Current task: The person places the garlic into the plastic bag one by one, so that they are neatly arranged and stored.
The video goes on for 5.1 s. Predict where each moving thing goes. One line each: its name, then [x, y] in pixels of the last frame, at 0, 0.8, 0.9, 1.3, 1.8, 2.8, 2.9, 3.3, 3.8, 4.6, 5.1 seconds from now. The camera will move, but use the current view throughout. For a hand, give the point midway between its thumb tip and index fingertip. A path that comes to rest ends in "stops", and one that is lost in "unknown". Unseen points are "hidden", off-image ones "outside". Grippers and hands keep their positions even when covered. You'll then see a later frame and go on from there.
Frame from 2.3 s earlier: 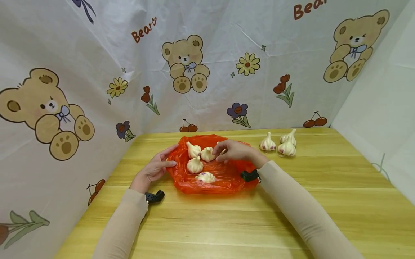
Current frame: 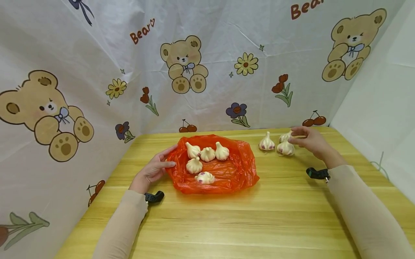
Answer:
white garlic bulb: [285, 148] [286, 148] [287, 148] [286, 148] [286, 148] [285, 136] [283, 135] [273, 132] [259, 133] [234, 132] [216, 137]
right hand: [293, 135] [289, 147] [289, 148] [288, 149] [289, 148] [286, 136] [284, 135] [273, 133] [259, 134] [234, 136] [215, 141]

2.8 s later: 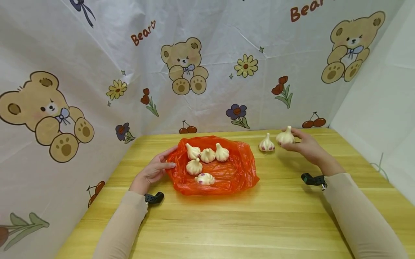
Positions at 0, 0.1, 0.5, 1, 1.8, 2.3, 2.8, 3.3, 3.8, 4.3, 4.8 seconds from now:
white garlic bulb: [285, 137] [283, 136] [273, 134] [259, 134] [234, 134] [216, 138] [210, 148] [210, 156] [210, 162] stops
right hand: [285, 138] [284, 137] [273, 134] [259, 135] [234, 138] [215, 142] [210, 151] [211, 159] [212, 165] stops

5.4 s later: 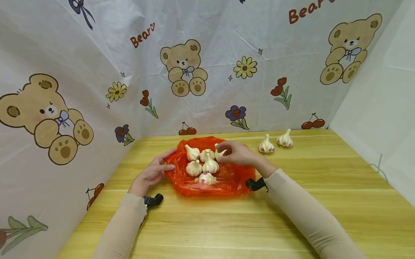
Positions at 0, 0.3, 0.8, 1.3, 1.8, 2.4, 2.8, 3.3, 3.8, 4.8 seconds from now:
white garlic bulb: [266, 145] [266, 145] [266, 145] [266, 145] [266, 145] [264, 145] [264, 145] [264, 145] [265, 145] [263, 137]
right hand: [219, 156] [226, 151] [244, 143] [264, 133] [267, 134] [265, 143] [265, 145] [265, 145] [265, 145] [262, 137]

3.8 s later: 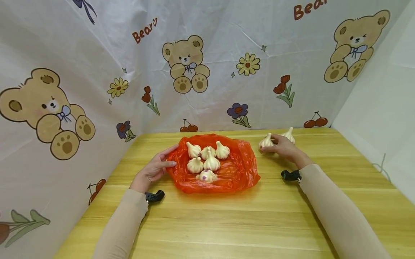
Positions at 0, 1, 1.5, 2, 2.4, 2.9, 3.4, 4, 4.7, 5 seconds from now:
white garlic bulb: [267, 143] [265, 135] [259, 130] [235, 131] [219, 140] [222, 150] [227, 159] [228, 162] stops
right hand: [267, 143] [264, 135] [257, 131] [234, 135] [219, 143] [221, 154] [228, 161] [229, 160] [236, 150] [242, 146]

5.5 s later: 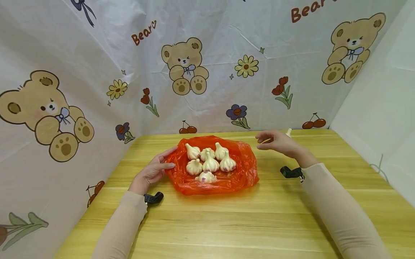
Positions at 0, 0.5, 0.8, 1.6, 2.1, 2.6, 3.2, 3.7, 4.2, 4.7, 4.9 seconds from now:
white garlic bulb: [285, 139] [285, 139] [285, 139] [284, 139] [284, 139] [284, 140] [281, 142] [272, 134] [260, 135] [245, 140] [236, 144]
right hand: [259, 143] [280, 141] [291, 138] [290, 135] [288, 139] [287, 141] [282, 143] [272, 137] [260, 138] [245, 143] [236, 147]

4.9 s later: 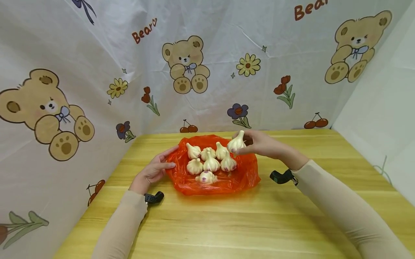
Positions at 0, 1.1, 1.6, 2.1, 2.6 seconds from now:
white garlic bulb: [237, 145] [222, 162] [221, 169] [221, 174] [221, 174]
right hand: [237, 147] [223, 166] [223, 172] stops

